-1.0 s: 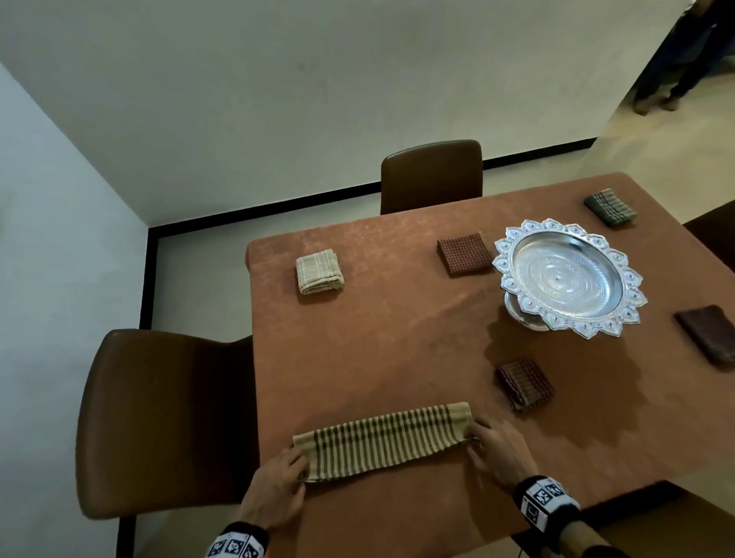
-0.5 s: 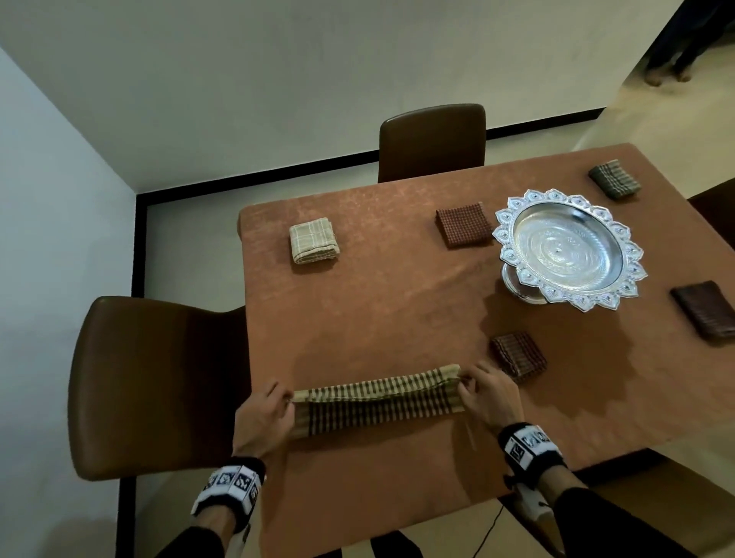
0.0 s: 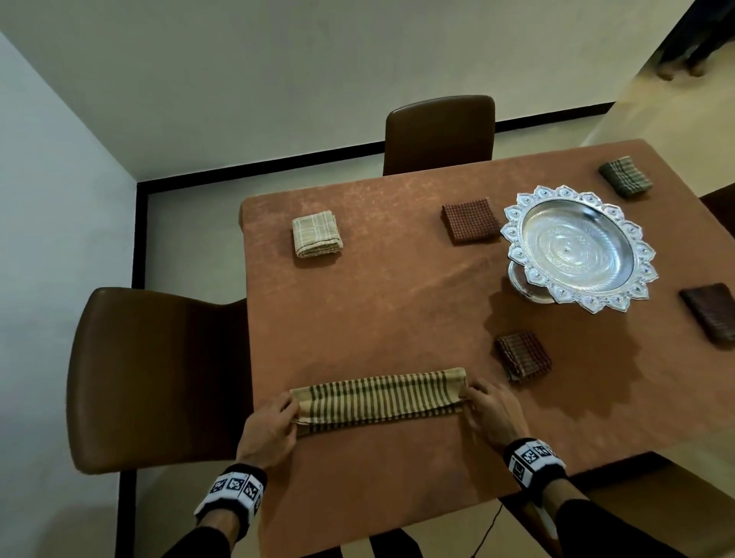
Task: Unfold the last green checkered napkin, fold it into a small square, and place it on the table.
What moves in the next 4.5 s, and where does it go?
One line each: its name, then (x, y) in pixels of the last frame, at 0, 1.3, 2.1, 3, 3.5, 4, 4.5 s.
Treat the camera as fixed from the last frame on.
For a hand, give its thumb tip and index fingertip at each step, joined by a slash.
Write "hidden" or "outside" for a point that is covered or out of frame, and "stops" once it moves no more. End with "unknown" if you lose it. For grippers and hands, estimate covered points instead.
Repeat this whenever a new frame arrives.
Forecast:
yellow-green checkered napkin: (379, 399) (379, 397) (377, 396) (381, 397) (383, 395) (412, 388) (424, 389)
left hand: (290, 444)/(296, 423) (289, 423)/(294, 418) (368, 410)/(355, 372) (346, 407)/(329, 372) (301, 397)/(294, 398) (374, 369)/(379, 366) (391, 380)/(393, 375)
right hand: (471, 415)/(465, 403) (470, 411)/(465, 401) (380, 396)/(392, 361) (431, 382)/(453, 351) (354, 404)/(367, 382) (385, 397)/(377, 395) (457, 381)/(452, 382)

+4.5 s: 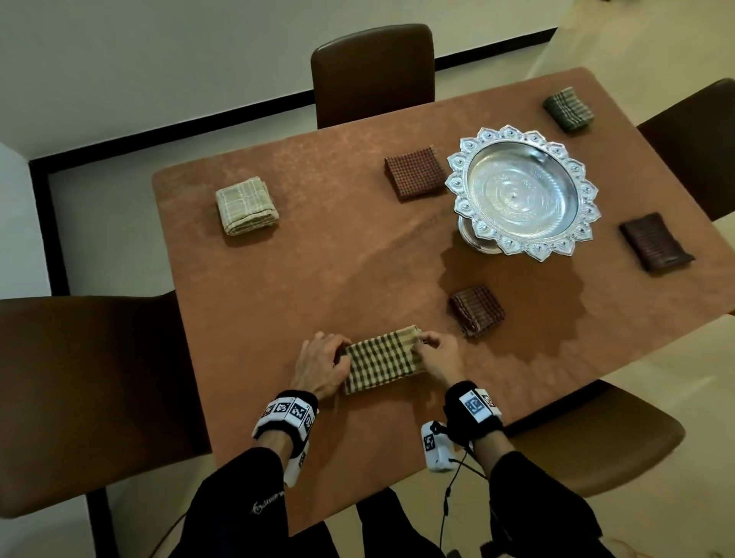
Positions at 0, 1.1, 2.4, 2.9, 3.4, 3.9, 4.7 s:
yellow-green checkered napkin: (381, 359) (375, 362) (372, 368) (380, 368) (377, 366) (373, 368) (361, 369)
left hand: (346, 357)/(349, 350) (376, 390)/(350, 349) (350, 353)/(348, 352) (369, 354)/(364, 351) (372, 359)/(363, 351) (359, 349)/(358, 350) (345, 362)/(341, 371)
right hand: (414, 346)/(409, 348) (385, 358)/(395, 321) (339, 388)/(347, 364) (394, 370)/(389, 373) (379, 364)/(389, 335) (371, 374)/(383, 337) (371, 369)/(369, 364)

